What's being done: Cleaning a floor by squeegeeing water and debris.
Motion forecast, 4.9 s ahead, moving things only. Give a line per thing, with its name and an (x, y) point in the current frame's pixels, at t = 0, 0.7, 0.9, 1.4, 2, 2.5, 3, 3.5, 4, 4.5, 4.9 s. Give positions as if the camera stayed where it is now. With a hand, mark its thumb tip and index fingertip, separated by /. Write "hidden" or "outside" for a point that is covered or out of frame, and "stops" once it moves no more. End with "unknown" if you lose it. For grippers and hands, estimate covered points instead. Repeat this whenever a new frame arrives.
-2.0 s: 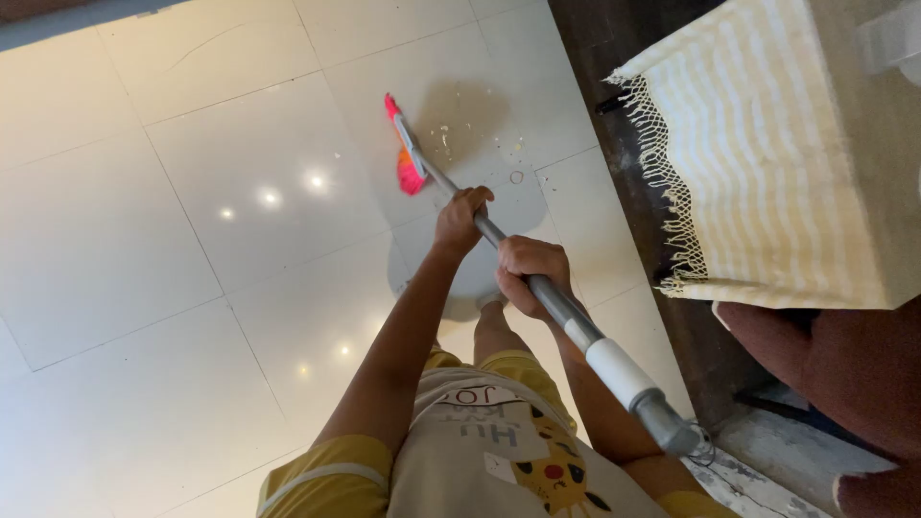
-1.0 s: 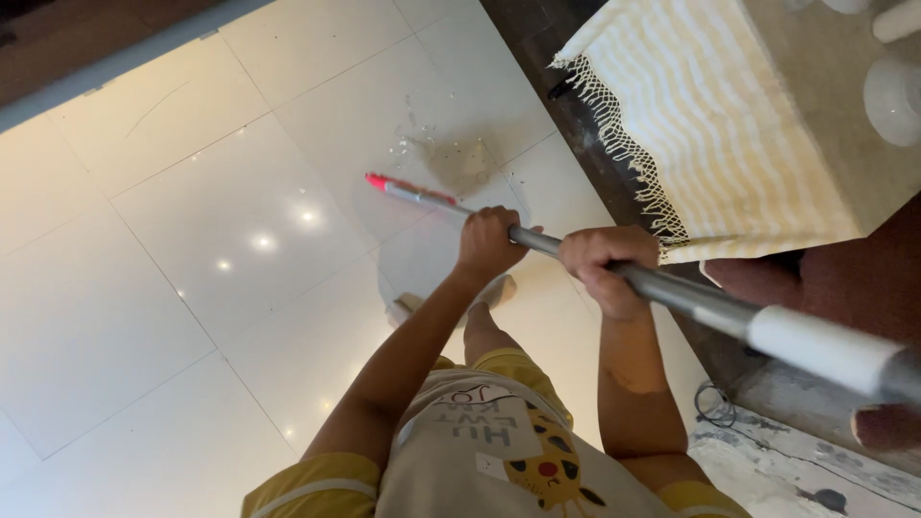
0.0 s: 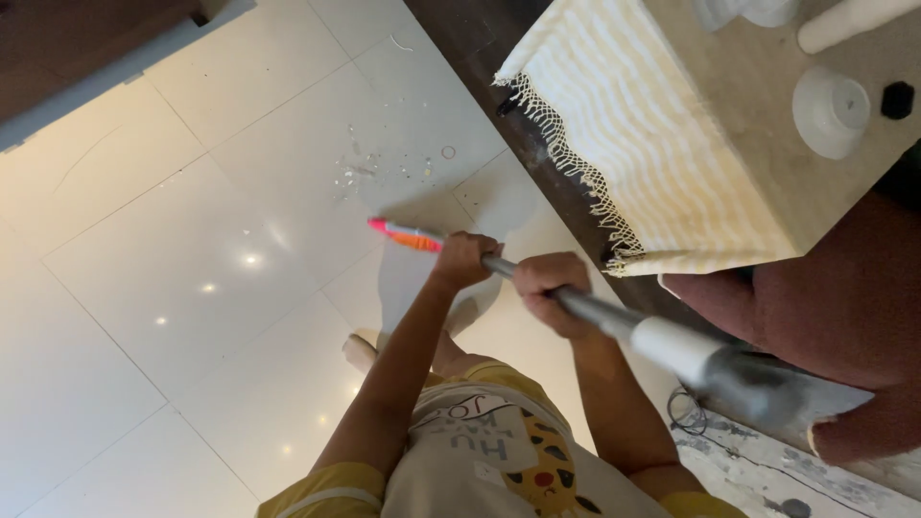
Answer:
pink and orange broom with gray handle: (498, 265) (613, 248) (578, 238) (736, 348) (671, 281) (690, 261) (703, 254) (605, 227) (644, 213) (572, 209) (507, 238)
left hand: (500, 250)/(487, 256) (588, 256)/(574, 254) (558, 222)/(545, 227) (691, 353)/(682, 339) (640, 272)/(622, 274) (664, 269)/(648, 271) (667, 253)/(654, 255) (575, 223)/(572, 221) (614, 205)/(594, 212) (555, 194)/(539, 194) (474, 243)/(486, 233)
right hand: (525, 298)/(540, 300) (684, 234)/(693, 249) (632, 252)/(643, 267) (869, 399)/(872, 418) (752, 315)/(756, 319) (759, 259)/(765, 275) (818, 279)/(812, 285) (664, 242)/(669, 249) (759, 212)/(754, 229) (627, 215)/(624, 229) (585, 211)/(593, 229)

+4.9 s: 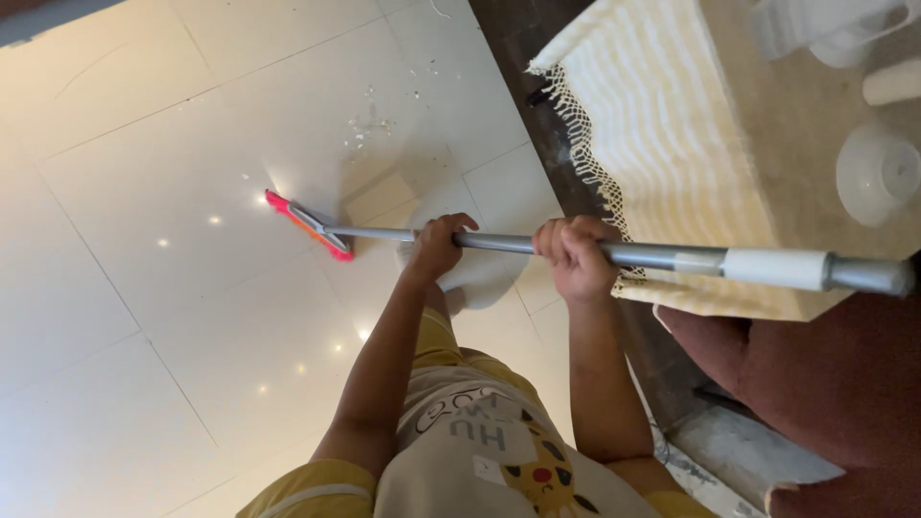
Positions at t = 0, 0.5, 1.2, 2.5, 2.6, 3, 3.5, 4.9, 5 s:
pink and orange broom with gray handle: (492, 242) (460, 193) (375, 124) (432, 140) (429, 133) (413, 140) (348, 123) outside (298, 15)
left hand: (461, 238)/(476, 230) (440, 186)/(449, 175) (397, 116)/(401, 112) (457, 143)/(458, 137) (459, 132)/(452, 132) (400, 150)/(401, 141) (381, 121)/(386, 110) (321, 31)/(318, 5) (304, 68)/(311, 44)
right hand: (576, 234)/(581, 255) (506, 221)/(524, 236) (359, 112)/(381, 131) (409, 143)/(418, 151) (383, 142)/(398, 151) (490, 97)/(487, 127) (309, 115)/(331, 130) outside outside

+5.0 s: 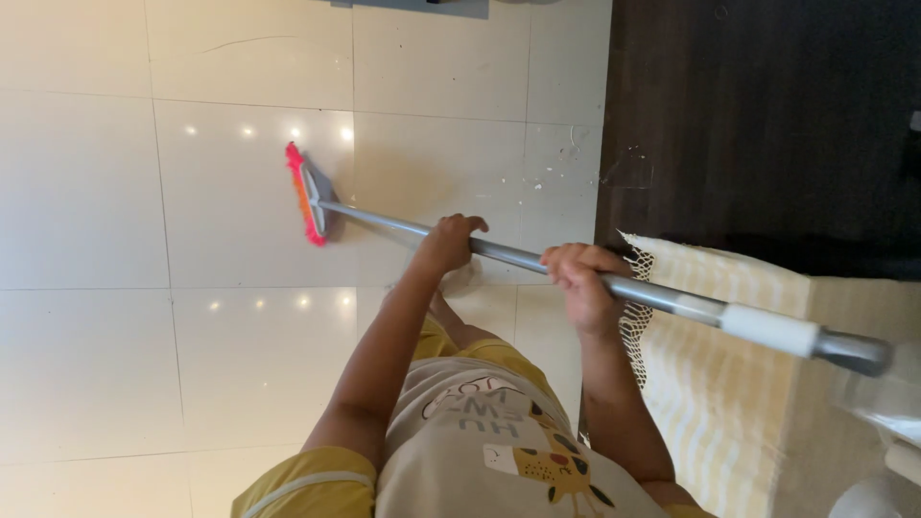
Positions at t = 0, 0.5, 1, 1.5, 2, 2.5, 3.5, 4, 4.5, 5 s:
pink and orange broom with gray handle: (504, 253) (524, 245) (446, 249) (410, 246) (380, 241) (417, 247) (432, 206) (429, 150) (505, 83) (462, 69)
left hand: (468, 243)/(485, 229) (501, 224)/(509, 211) (437, 225)/(445, 210) (436, 217)/(439, 209) (367, 232)/(376, 227) (430, 223)/(420, 217) (420, 191)/(429, 183) (418, 159)/(437, 148) (478, 103)/(487, 87) (442, 83)/(461, 68)
right hand: (573, 267)/(577, 283) (604, 307)/(608, 324) (490, 311)/(501, 329) (375, 307)/(397, 325) (412, 251)/(420, 272) (425, 288)/(438, 314) (453, 229)/(466, 256) (454, 135)/(446, 148) (577, 48)/(580, 78) (502, 30)/(493, 49)

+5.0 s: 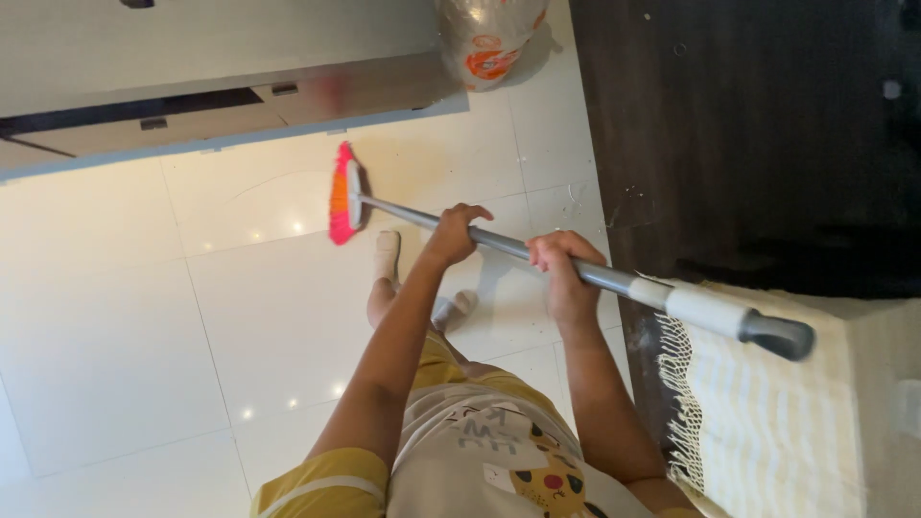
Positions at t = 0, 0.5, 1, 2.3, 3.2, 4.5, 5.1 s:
pink and orange broom with gray handle: (501, 243) (533, 193) (448, 169) (546, 217) (578, 286) (694, 375) (705, 350)
left hand: (473, 232)/(489, 218) (496, 200)/(510, 180) (424, 176)/(441, 163) (551, 235)/(534, 225) (573, 283)/(550, 274) (668, 358)/(648, 345) (688, 329)/(672, 321)
right hand: (547, 244)/(544, 262) (620, 186)/(620, 213) (495, 151)/(496, 163) (556, 218)/(563, 238) (622, 322)/(621, 342) (753, 447)/(752, 456) (743, 398)/(754, 418)

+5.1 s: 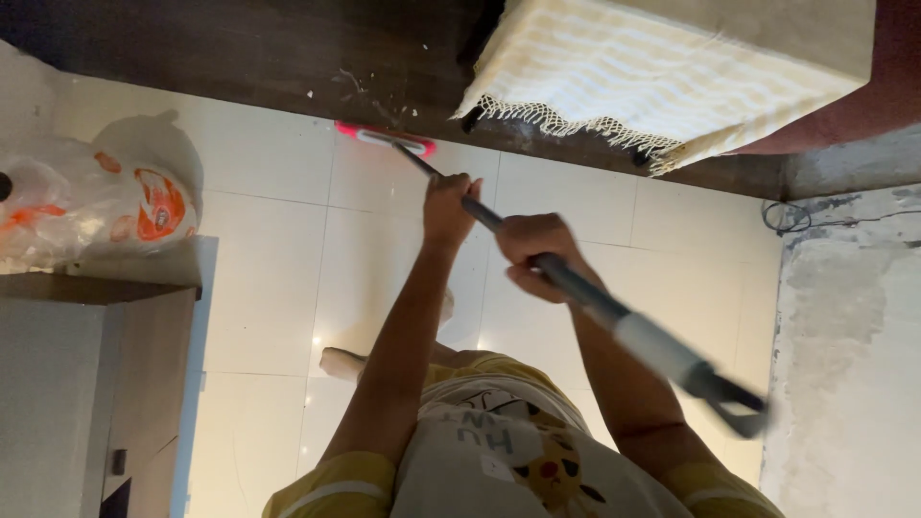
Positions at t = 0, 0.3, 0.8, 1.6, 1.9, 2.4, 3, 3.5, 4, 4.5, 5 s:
pink and orange broom with gray handle: (484, 216) (507, 226) (437, 205) (288, 175) (229, 178) (238, 188) (150, 135) (211, 80) outside outside outside
left hand: (479, 181)/(465, 194) (499, 204)/(483, 226) (441, 179)/(427, 196) (323, 164)/(313, 183) (275, 158)/(269, 175) (253, 204)/(252, 212) (208, 118)/(203, 133) (237, 94)/(241, 115) outside/(224, 0) outside (98, 44)/(110, 35)
right hand: (509, 271)/(534, 266) (561, 234)/(562, 239) (449, 246)/(478, 243) (225, 183)/(260, 187) (171, 213)/(188, 208) (249, 100)/(255, 119) (44, 145)/(60, 150) (170, 7)/(184, 21) outside outside outside

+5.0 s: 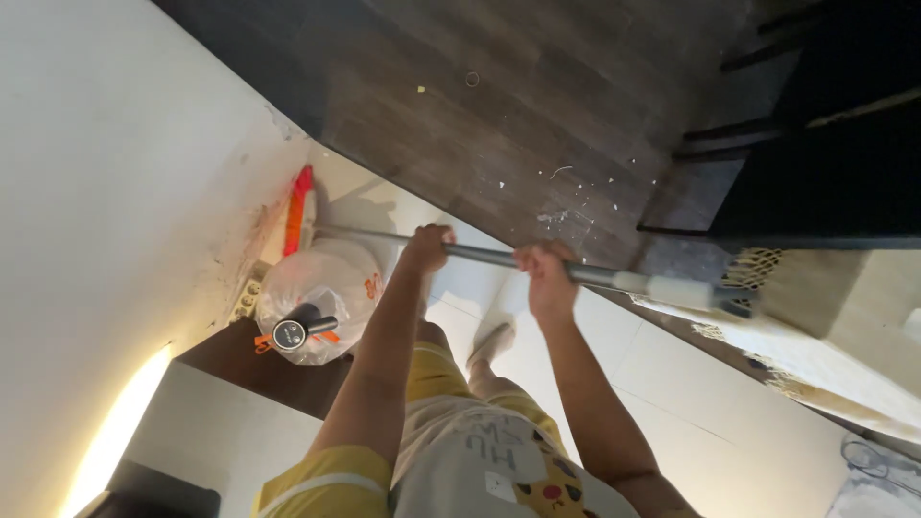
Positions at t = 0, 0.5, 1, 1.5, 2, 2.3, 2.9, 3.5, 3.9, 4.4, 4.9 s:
pink and orange broom with gray handle: (479, 255) (496, 214) (466, 206) (477, 193) (442, 166) (478, 171) (460, 187) (510, 229) (592, 294) (593, 340) (607, 403)
left hand: (441, 247)/(453, 244) (468, 193)/(473, 190) (437, 204)/(444, 202) (432, 201)/(444, 189) (414, 174)/(425, 163) (448, 163)/(455, 157) (455, 167)/(465, 161) (517, 213)/(513, 213) (562, 304)/(546, 288) (571, 317)/(555, 313) (584, 378)/(570, 364)
right hand: (537, 254)/(536, 264) (555, 256)/(565, 265) (523, 192)/(525, 214) (592, 145)/(584, 175) (500, 126)/(501, 148) (582, 163)/(572, 189) (473, 199)/(498, 225) (548, 257)/(557, 269) (687, 340)/(686, 351) (652, 406)/(648, 407) (648, 469)/(657, 500)

